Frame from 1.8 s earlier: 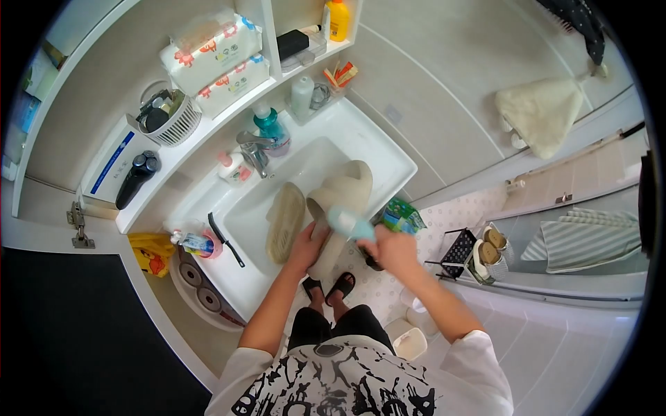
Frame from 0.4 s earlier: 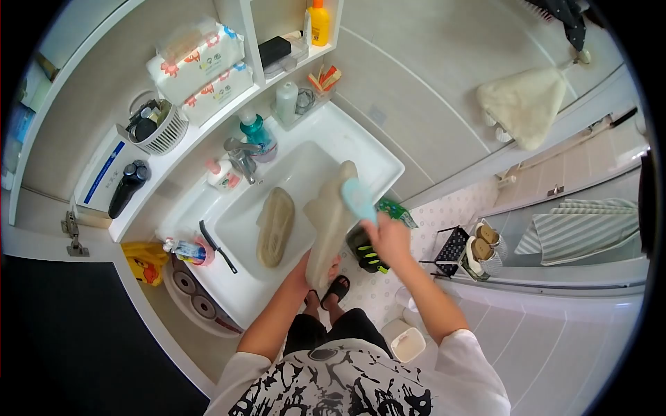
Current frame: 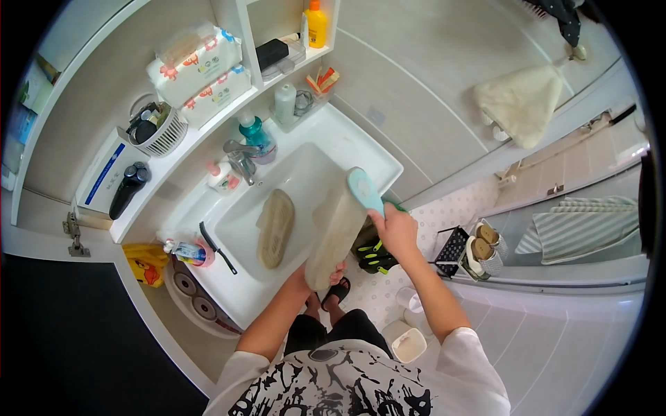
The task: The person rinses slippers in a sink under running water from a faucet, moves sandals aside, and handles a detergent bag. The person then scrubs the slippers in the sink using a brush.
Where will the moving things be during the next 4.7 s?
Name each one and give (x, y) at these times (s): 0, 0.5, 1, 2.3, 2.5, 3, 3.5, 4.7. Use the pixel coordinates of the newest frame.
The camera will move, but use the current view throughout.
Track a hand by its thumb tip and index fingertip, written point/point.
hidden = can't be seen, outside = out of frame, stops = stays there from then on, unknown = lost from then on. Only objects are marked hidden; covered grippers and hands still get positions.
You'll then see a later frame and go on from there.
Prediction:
beige slipper: (335, 229) (330, 220) (328, 218) (323, 202) (323, 198) (341, 201) (337, 207) (324, 201)
light blue scrub brush: (367, 194) (355, 214) (333, 250) (358, 232) (357, 234) (356, 226) (350, 227) (334, 233)
left hand: (328, 247)/(342, 254) (321, 237)/(329, 233) (317, 238)/(319, 230) (311, 222)/(318, 218) (319, 228)/(316, 212) (324, 236)/(337, 228) (325, 244)/(334, 233) (316, 247)/(321, 227)
right hand: (367, 214)/(383, 218) (358, 234)/(373, 231) (342, 267)/(362, 259) (359, 249)/(375, 255) (357, 252)/(373, 259) (357, 242)/(373, 246) (352, 239)/(357, 247) (336, 245)/(336, 254)

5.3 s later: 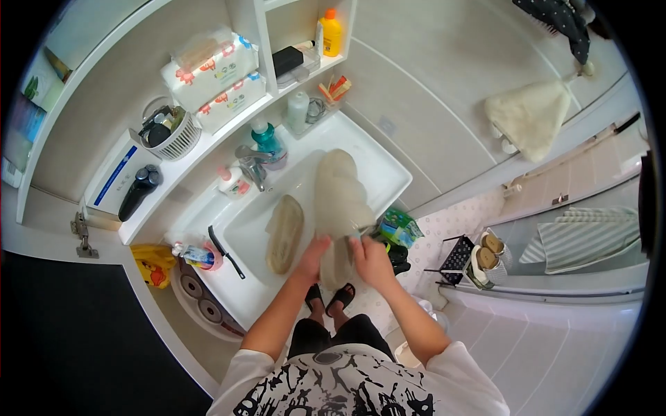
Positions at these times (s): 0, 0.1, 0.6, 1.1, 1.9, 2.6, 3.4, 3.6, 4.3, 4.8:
beige slipper: (339, 213) (341, 215) (334, 217) (327, 207) (325, 210) (328, 216) (343, 221) (351, 225) (346, 247) (350, 239)
light blue scrub brush: (355, 235) (354, 234) (353, 227) (344, 224) (349, 242) (339, 256) (358, 243) (349, 259) (369, 225) (348, 252)
left hand: (321, 232)/(334, 225) (326, 235)/(337, 228) (324, 233)/(341, 229) (309, 227)/(326, 217) (310, 219)/(333, 215) (321, 228)/(329, 226) (350, 258)/(330, 221) (346, 272)/(332, 224) (337, 283)/(334, 237) (335, 285)/(332, 240)
right hand: (351, 238)/(357, 246) (352, 231)/(356, 242) (351, 235)/(365, 243) (344, 240)/(355, 249) (354, 260)/(373, 262) (344, 278)/(357, 280) (358, 265)/(371, 271) (356, 277)/(375, 277) (372, 245)/(389, 243) (357, 268)/(374, 263)

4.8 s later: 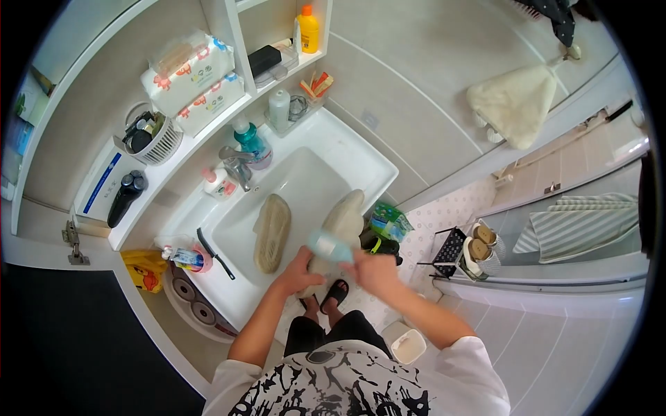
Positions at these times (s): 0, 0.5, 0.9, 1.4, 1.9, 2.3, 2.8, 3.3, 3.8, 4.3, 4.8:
beige slipper: (335, 235) (331, 229) (317, 238) (311, 238) (316, 232) (318, 231) (320, 241) (322, 243) (324, 246) stops
light blue scrub brush: (333, 249) (337, 243) (338, 244) (334, 246) (333, 242) (320, 250) (351, 208) (333, 235) (358, 199) (340, 223) (359, 204)
left hand: (322, 282)/(318, 237) (316, 277)/(315, 232) (301, 279)/(304, 236) (325, 257)/(314, 211) (313, 256)/(303, 213) (316, 262)/(305, 217) (317, 260)/(316, 211) (319, 259)/(323, 226) (313, 263)/(321, 232) (308, 266)/(322, 239) (304, 265)/(320, 241)
right hand: (343, 265)/(360, 259) (345, 260)/(365, 257) (342, 258)/(359, 262) (338, 261)/(352, 266) (337, 257)/(351, 260) (330, 262)/(346, 261) (352, 228)/(371, 229) (344, 249)/(363, 244) (358, 224)/(379, 222) (346, 243)/(365, 238) (360, 227)/(378, 234)

